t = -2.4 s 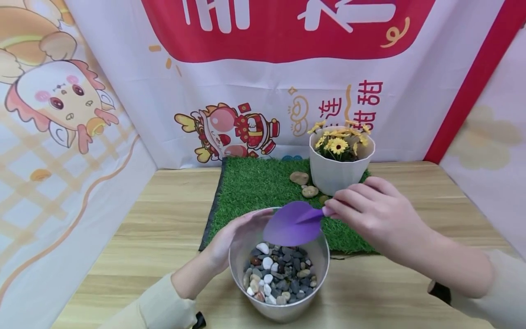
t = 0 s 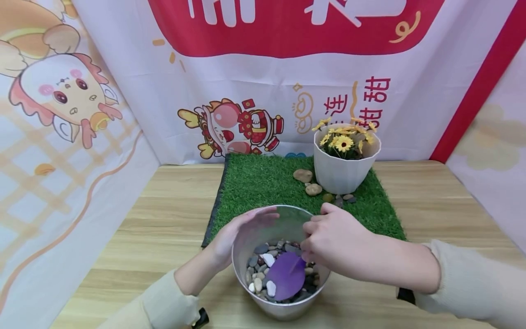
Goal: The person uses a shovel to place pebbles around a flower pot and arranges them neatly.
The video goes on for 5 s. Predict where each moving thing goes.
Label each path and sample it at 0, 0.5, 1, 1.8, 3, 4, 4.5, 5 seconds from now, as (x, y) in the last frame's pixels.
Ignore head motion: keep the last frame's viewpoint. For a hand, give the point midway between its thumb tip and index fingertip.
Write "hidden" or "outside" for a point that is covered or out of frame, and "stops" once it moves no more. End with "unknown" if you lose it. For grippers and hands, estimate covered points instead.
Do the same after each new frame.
purple plastic shovel: (288, 274) (283, 275) (279, 266) (284, 241) (280, 262) (279, 261) (281, 256) (288, 243)
scoop of small mixed pebbles: hidden hidden hidden hidden hidden (256, 273) (253, 268) (260, 249)
right hand: (301, 256) (297, 256) (300, 246) (303, 226) (294, 247) (293, 246) (300, 242) (308, 232)

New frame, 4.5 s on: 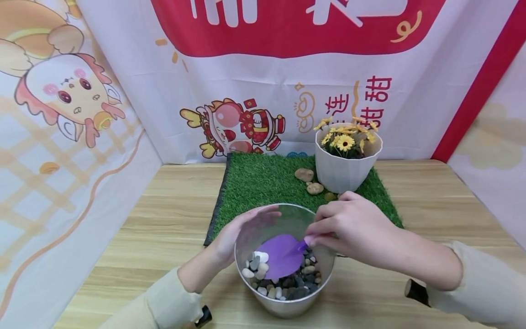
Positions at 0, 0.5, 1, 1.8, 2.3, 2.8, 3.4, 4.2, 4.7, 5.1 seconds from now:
purple plastic shovel: (284, 254) (291, 241) (304, 223) (345, 197) (369, 198) (386, 201) (392, 200) (391, 190) (394, 186) (402, 186)
scoop of small mixed pebbles: (256, 266) (263, 247) (278, 225) (317, 191) (344, 192) (364, 195) (371, 195) (368, 190) stops
right hand: (302, 240) (310, 230) (325, 215) (368, 195) (390, 196) (407, 200) (408, 200) (407, 191) (415, 186) (424, 186)

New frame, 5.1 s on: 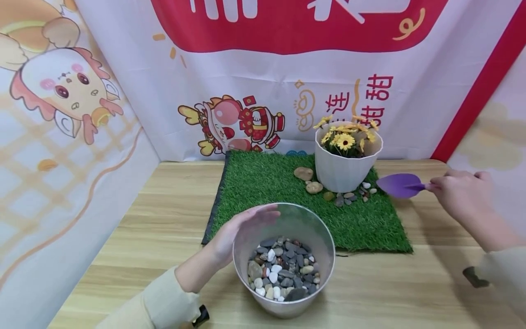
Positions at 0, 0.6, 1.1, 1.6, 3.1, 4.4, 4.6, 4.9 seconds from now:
purple plastic shovel: (402, 186) (395, 189) (376, 189) (332, 195) (308, 269) (284, 267) (282, 262) (280, 255)
scoop of gray pebbles: hidden hidden hidden hidden hidden (263, 273) (259, 269) (256, 262)
right hand: (424, 186) (425, 190) (405, 187) (366, 190) (324, 250) (294, 249) (294, 245) (297, 240)

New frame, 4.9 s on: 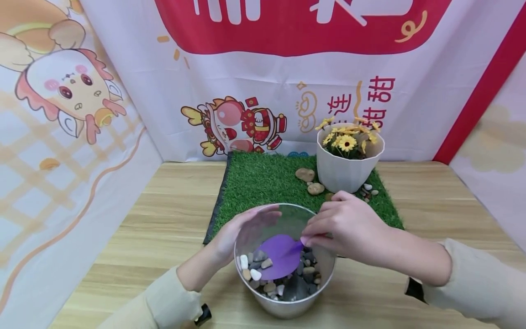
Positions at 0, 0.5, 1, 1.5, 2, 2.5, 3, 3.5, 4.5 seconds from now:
purple plastic shovel: (281, 255) (283, 251) (289, 240) (300, 221) (315, 192) (337, 191) (345, 202) (344, 206) (356, 198)
scoop of gray pebbles: (257, 262) (258, 255) (264, 242) (276, 220) (293, 189) (317, 188) (329, 199) (328, 202) (329, 204)
right hand: (298, 241) (304, 238) (313, 227) (328, 212) (341, 189) (358, 191) (361, 201) (357, 204) (376, 198)

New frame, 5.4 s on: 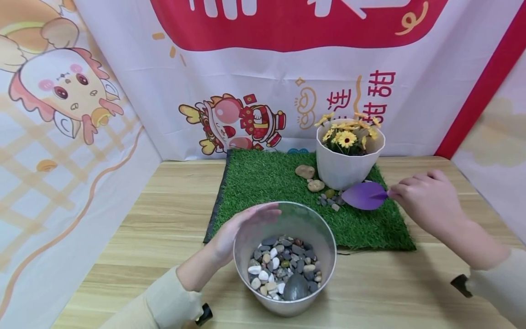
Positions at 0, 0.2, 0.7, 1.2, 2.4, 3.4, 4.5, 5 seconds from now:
purple plastic shovel: (367, 196) (364, 192) (344, 183) (309, 202) (295, 247) (287, 241) (281, 266) (282, 266)
right hand: (383, 193) (385, 190) (372, 179) (344, 194) (313, 230) (309, 231) (295, 253) (298, 252)

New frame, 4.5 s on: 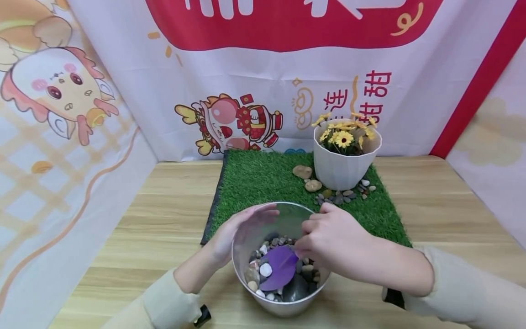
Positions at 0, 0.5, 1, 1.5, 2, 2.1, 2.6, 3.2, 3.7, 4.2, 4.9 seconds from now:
purple plastic shovel: (279, 267) (280, 266) (281, 266) (280, 263) (281, 258) (283, 254) (290, 239) (313, 207) (333, 187) (326, 188) (318, 186)
scoop of tan, white and gray pebbles: (259, 271) (258, 270) (258, 270) (256, 267) (257, 260) (257, 255) (264, 235) (290, 200) (309, 180) (309, 181) (303, 181)
right hand: (293, 254) (296, 252) (298, 252) (303, 248) (305, 246) (307, 243) (319, 231) (345, 205) (357, 188) (342, 190) (330, 189)

